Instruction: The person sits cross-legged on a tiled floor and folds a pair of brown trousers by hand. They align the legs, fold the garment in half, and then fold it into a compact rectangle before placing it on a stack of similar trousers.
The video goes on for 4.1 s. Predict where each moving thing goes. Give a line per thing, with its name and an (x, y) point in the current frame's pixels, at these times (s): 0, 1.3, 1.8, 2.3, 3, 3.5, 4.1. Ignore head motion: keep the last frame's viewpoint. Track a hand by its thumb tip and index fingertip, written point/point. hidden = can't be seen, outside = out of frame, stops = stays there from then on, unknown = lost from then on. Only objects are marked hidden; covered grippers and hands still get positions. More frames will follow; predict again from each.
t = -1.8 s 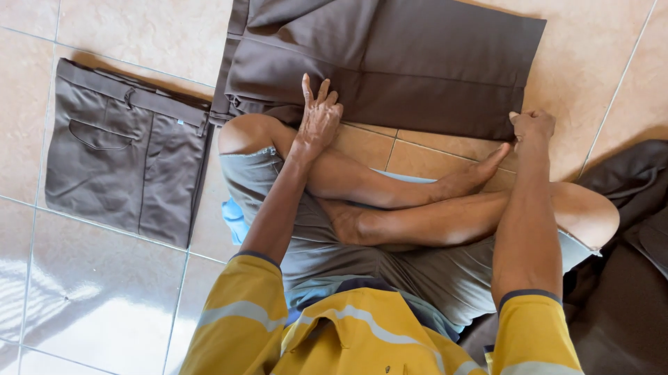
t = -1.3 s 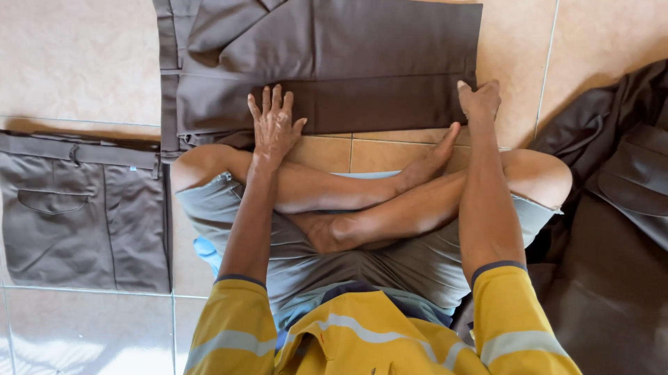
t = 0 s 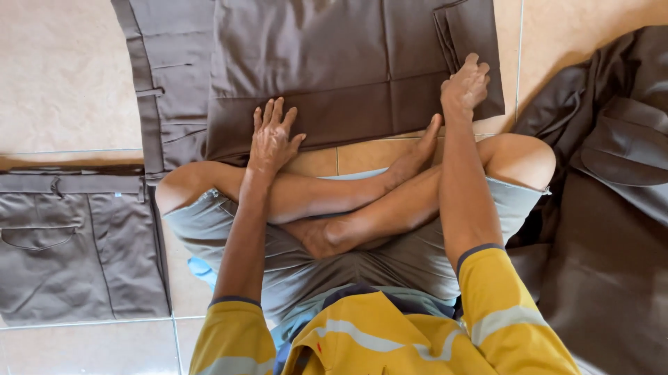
brown trousers: (318, 71) (326, 74) (306, 76) (284, 71) (294, 73) (286, 68) (302, 66)
left hand: (301, 135)/(294, 108) (304, 136)/(278, 97) (302, 133)/(274, 93) (277, 128)/(261, 86) (313, 110)/(306, 114) (285, 100)/(273, 94) (277, 81)/(258, 74)
right hand: (453, 82)/(468, 63) (413, 68)/(437, 63) (376, 66)/(382, 55) (436, 59)/(455, 64) (448, 62)/(461, 61) (436, 65)/(449, 62) (458, 78)/(469, 67)

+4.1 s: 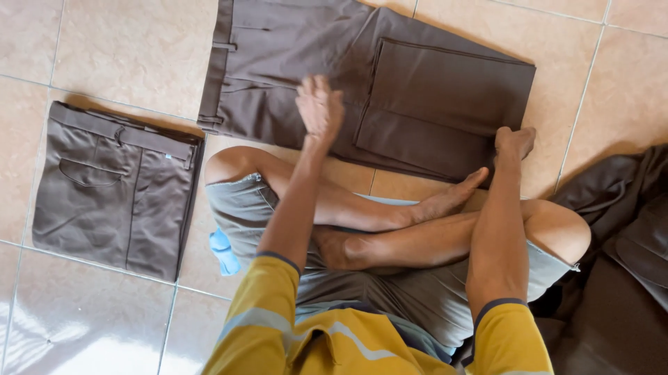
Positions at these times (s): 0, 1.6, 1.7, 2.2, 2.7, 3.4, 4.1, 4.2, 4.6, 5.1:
brown trousers: (363, 89) (325, 83) (320, 80) (346, 81) (360, 86) (351, 94) (352, 94) (361, 97) (365, 97) (366, 92)
left hand: (339, 96)/(324, 85) (378, 157)/(384, 155) (373, 158)/(377, 153) (382, 155)/(387, 156) (291, 111)/(283, 111) (284, 113)/(269, 107) (284, 113)/(274, 106) (287, 110)/(278, 103) (312, 111)/(299, 86) (313, 109)/(299, 83)
right hand: (506, 136)/(520, 129) (275, 38)/(285, 38) (285, 65)/(289, 60) (416, 115)/(427, 114) (441, 110)/(439, 119) (418, 122)/(428, 126) (420, 122)/(430, 127) (423, 129)/(436, 133) (398, 93)/(423, 68) (422, 65)/(448, 44)

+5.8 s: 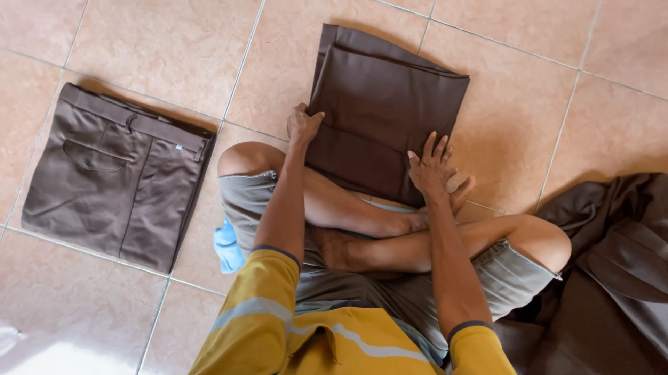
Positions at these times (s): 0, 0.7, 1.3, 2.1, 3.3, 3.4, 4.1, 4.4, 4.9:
brown trousers: (384, 115) (318, 34) (401, 98) (383, 107) (392, 100) (392, 99) (395, 90) (391, 90) (391, 99)
left hand: (323, 113)/(308, 109) (340, 39)/(340, 6) (389, 197)/(385, 197) (342, 129)/(337, 114) (346, 147)/(331, 111) (353, 145)/(338, 113) (340, 63)/(326, 42) (337, 68)/(319, 43) (323, 127)/(307, 110)
right hand: (412, 152)/(434, 133) (425, 135)/(439, 128) (424, 134)/(436, 142) (457, 133)/(466, 112) (458, 136)/(485, 131) (453, 129)/(491, 120) (427, 125)/(456, 112) (425, 126)/(454, 112) (450, 143)/(470, 141)

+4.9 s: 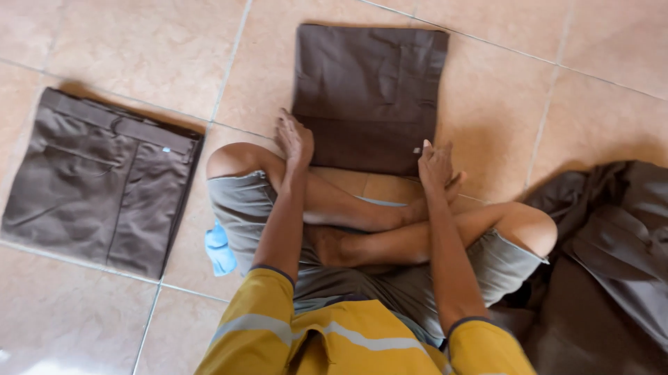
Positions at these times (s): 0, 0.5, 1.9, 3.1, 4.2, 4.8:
left hand: (302, 129)/(285, 112) (321, 132)/(297, 107) (296, 111)/(282, 110) (298, 113)/(288, 113) stops
right hand: (426, 141)/(445, 138) (405, 133)/(426, 116) (415, 128)/(430, 132) (419, 126)/(432, 133) (412, 128)/(433, 133) (419, 113)/(431, 106)

